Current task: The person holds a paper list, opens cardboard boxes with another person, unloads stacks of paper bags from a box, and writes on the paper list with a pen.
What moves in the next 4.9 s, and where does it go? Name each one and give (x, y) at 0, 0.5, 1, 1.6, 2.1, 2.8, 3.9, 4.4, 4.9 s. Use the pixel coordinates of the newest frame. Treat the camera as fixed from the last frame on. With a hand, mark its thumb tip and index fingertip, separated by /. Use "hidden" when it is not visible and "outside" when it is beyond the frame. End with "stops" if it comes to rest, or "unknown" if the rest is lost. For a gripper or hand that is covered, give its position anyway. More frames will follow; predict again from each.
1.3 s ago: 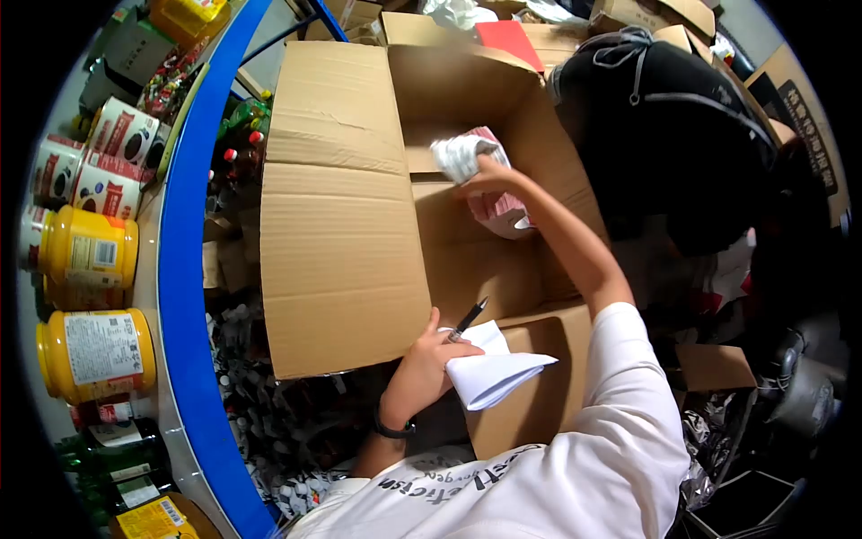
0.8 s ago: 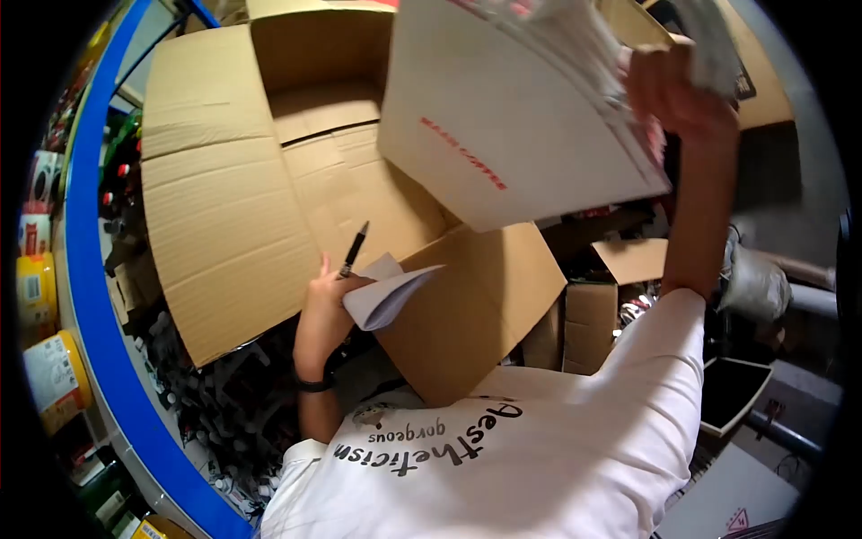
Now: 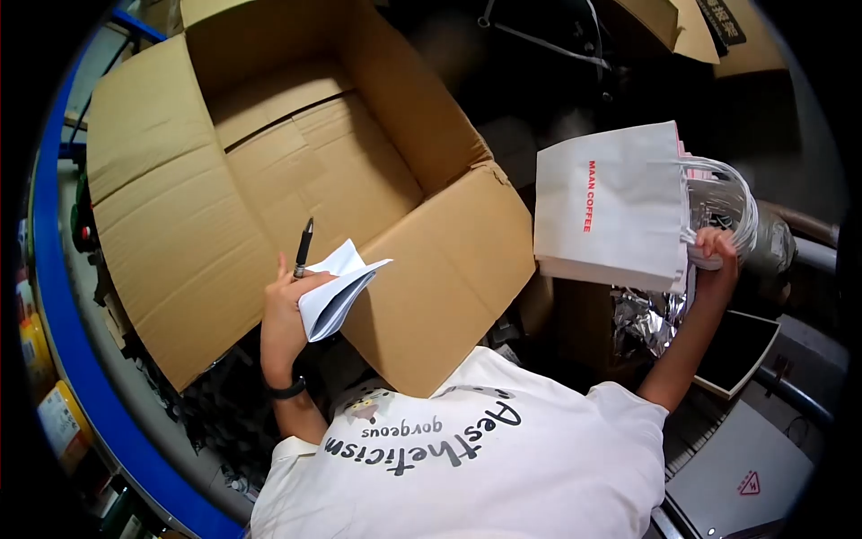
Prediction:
stack of white MAAN COFFEE paper bags: (613, 205) (620, 222) (640, 200) (558, 208) (548, 180) (531, 147) hidden hidden hidden
folded white paper list: (337, 290) (335, 292) (329, 293) (331, 291) (334, 293) (338, 294) (330, 290) (346, 280) (343, 270)
black pen: (304, 247) (303, 247) (299, 249) (302, 246) (303, 246) (304, 246) (305, 249) (328, 252) (328, 240)
left hand: (325, 291)/(330, 275) (330, 288)/(330, 275) (327, 290)/(327, 278) (331, 290)/(328, 275) (332, 290)/(333, 273) (335, 297)/(335, 278) (335, 290)/(335, 281) (363, 298)/(346, 259) (357, 293)/(334, 247)
right hand: (720, 240)/(718, 253) (722, 226)/(719, 232) (722, 210)/(720, 213) (593, 183)/(594, 184) (571, 154)/(579, 154) (558, 117)/(546, 113) (462, 281)/(480, 225) (436, 287)/(384, 219) (422, 279)/(400, 238)

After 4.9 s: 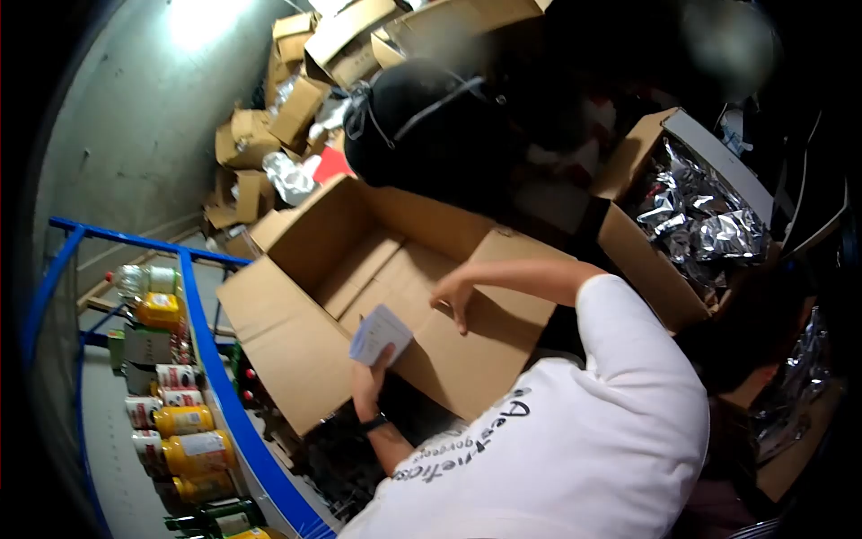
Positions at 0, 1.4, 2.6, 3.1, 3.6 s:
right hand: (463, 330)/(443, 313) (516, 312)/(513, 312) (517, 312)/(511, 312) (519, 312)/(512, 312) (518, 304)/(513, 302)

